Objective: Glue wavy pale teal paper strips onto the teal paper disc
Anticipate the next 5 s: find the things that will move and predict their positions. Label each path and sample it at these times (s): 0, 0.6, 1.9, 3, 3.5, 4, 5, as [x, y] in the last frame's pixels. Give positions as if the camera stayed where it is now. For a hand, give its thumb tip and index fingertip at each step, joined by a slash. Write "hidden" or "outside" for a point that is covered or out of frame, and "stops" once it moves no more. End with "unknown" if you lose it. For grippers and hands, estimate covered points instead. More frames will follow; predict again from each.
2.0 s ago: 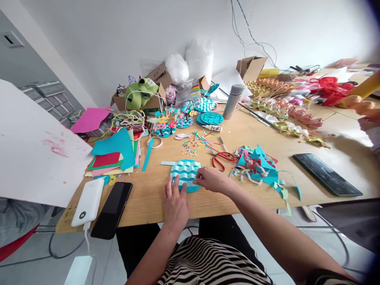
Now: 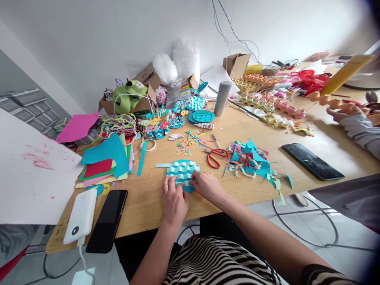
left hand: [182, 189]/[185, 187] [181, 190]/[185, 187] [180, 190]/[184, 188] [179, 191]/[184, 187] [186, 196]/[193, 187] [187, 195]/[192, 184] [188, 193]/[192, 183]
right hand: [192, 182]/[193, 181] [191, 183]/[192, 181] [191, 183]/[194, 179] [191, 183]/[193, 177] [191, 182]/[193, 175] [191, 180]/[192, 175] [199, 180]/[196, 177]

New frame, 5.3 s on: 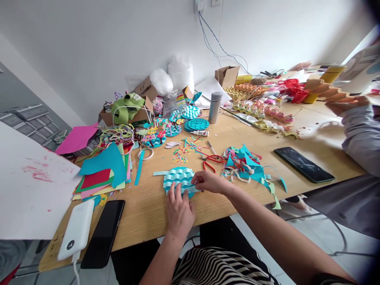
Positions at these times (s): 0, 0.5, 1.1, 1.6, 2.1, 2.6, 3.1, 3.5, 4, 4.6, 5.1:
left hand: [186, 200]/[189, 191] [190, 193]/[189, 195] [191, 193]/[190, 194] [188, 193]/[189, 194] [186, 195]/[190, 194] stops

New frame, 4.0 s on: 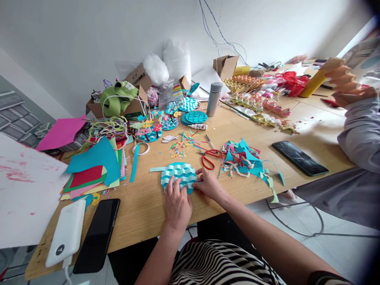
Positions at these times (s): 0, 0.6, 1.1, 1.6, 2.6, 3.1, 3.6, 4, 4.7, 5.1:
left hand: [184, 193]/[189, 189] [184, 192]/[189, 189] [184, 192]/[188, 188] [184, 193]/[187, 189] [185, 191]/[188, 189] [186, 191]/[188, 189] [186, 192]/[188, 188] [185, 192]/[188, 188] [185, 194]/[187, 188] [173, 197]/[177, 188]
right hand: [193, 185]/[195, 175] [194, 186]/[195, 176] [194, 186]/[195, 176] [196, 184]/[195, 178] [195, 193]/[191, 189] [195, 194]/[191, 189] [196, 195]/[191, 187] stops

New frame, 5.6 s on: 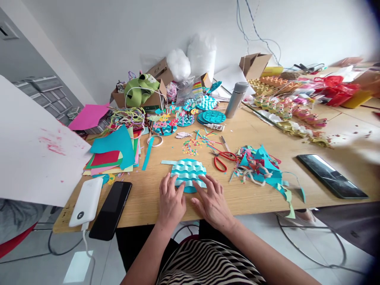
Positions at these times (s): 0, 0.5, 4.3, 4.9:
left hand: [179, 193]/[186, 184] [185, 194]/[187, 185] [250, 264]/[261, 269] unknown

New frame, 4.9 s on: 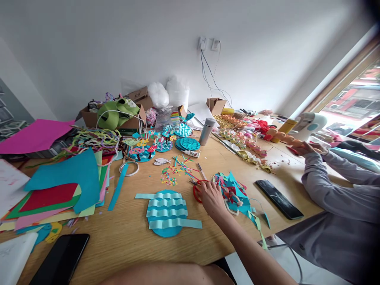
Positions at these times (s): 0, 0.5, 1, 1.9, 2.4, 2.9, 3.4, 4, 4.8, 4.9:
red-handled scissors: [198, 188] [197, 188] [201, 184] [191, 196] [190, 200] [193, 200] [192, 208] [198, 209] [196, 219] [195, 218]
right hand: [202, 190]/[201, 186] [203, 191]/[199, 186] [210, 191]/[202, 183] [187, 193]/[190, 193] [187, 197]/[187, 197] [189, 197]/[190, 197] [191, 207]/[191, 207] [194, 208]/[193, 203] [192, 218]/[192, 215] [192, 218]/[193, 216]

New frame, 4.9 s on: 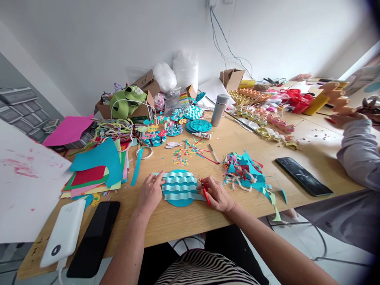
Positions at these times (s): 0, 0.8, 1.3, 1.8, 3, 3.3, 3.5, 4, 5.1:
teal paper disc with wavy strips: [180, 188] [180, 188] [180, 188] [181, 187] [198, 178] [221, 169] [234, 173] [233, 176] [240, 191]
pale teal paper strip: [183, 196] [183, 196] [183, 196] [183, 196] [199, 193] [225, 186] [241, 191] [240, 198] [284, 242]
red-handled scissors: [205, 192] [207, 192] [211, 186] [192, 163] [217, 157] [256, 150] [279, 158] [289, 148] [284, 168]
left hand: [157, 184]/[167, 170] [156, 193]/[165, 177] [155, 195]/[166, 180] [170, 202]/[160, 182] [176, 203]/[164, 185] [187, 191]/[181, 178] [190, 180]/[191, 177] unknown
right hand: [203, 192]/[204, 191] [203, 192]/[203, 189] [208, 182]/[207, 181] [188, 161]/[191, 163] [206, 163]/[213, 158] [240, 156]/[249, 149] [257, 160]/[268, 152] [267, 157]/[271, 146] [274, 174]/[269, 170]

